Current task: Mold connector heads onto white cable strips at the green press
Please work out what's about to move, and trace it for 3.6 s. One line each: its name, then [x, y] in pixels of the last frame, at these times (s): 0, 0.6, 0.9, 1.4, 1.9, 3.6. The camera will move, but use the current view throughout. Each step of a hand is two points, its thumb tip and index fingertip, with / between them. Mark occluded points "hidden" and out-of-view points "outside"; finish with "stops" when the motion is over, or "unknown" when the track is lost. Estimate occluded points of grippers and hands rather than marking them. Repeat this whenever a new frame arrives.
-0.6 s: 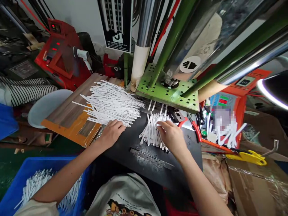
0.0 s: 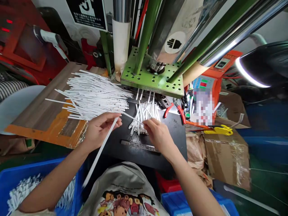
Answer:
white cable strip: [102, 150] [145, 169] [142, 161] stops
white cable strip: [133, 118] [157, 170] [156, 165] stops
white cable strip: hidden hidden hidden [127, 113] [166, 155] [145, 163]
left hand: [117, 123]/[121, 117] [139, 149]/[141, 148] [122, 126]/[123, 126] [110, 105]/[110, 105] [132, 141]/[136, 142] unknown
right hand: [146, 125]/[142, 127] [150, 151]/[146, 151] [147, 131]/[139, 131] [140, 117]/[137, 119] [155, 152]/[152, 151] [167, 96]/[165, 94]

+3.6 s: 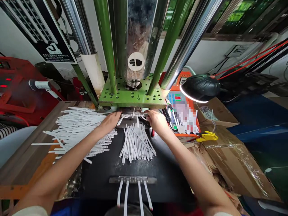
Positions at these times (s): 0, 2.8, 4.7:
metal jig bar: [133, 113] [133, 165] [133, 165]
white plastic runner: [134, 112] [133, 164] [133, 164]
right hand: [147, 117]/[145, 114] [135, 103]/[133, 96] [153, 179]/[150, 167]

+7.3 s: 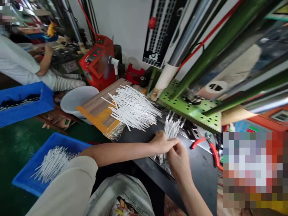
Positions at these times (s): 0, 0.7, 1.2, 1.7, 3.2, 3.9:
bunch of molded white cables: [169, 136] [57, 164] hidden hidden hidden hidden
white cable strip: hidden hidden hidden [188, 161] [163, 165] [163, 165]
left hand: [177, 138]/[168, 138] [53, 150]/[59, 150] unknown
right hand: [165, 141]/[164, 144] [126, 130]/[131, 131] [137, 133]/[137, 133] [167, 162]/[165, 161] [143, 133]/[140, 134] [167, 154]/[164, 154]

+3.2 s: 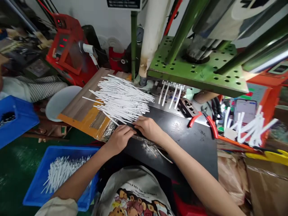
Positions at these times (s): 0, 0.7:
left hand: [134, 136]/[137, 134] [128, 122]/[133, 119]
right hand: [138, 126]/[136, 128] [166, 142]/[163, 143]

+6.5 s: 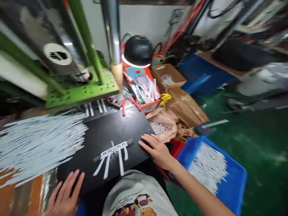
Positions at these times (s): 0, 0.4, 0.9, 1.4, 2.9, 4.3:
metal jig bar: [113, 151] [114, 149] [113, 149] [108, 156] [110, 158] [110, 158]
white plastic runner: [113, 148] [113, 148] [105, 138] [157, 127] hidden hidden
right hand: [149, 148]/[137, 142] [134, 154]/[127, 142] [111, 123]/[107, 128] [162, 126]/[159, 124] [60, 137]/[62, 138] [77, 136]/[77, 138]

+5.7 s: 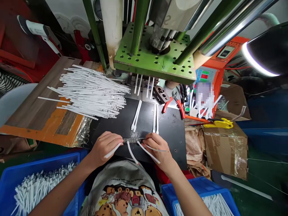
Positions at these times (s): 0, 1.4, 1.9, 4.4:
metal jig bar: hidden [148, 82] [140, 136] [140, 132]
white cable strip: [113, 151] [121, 152] stops
white cable strip: [155, 149] [141, 156] stops
right hand: [143, 143]/[143, 145] [165, 87]/[161, 84] [162, 142]/[155, 139] [174, 160]/[167, 148]

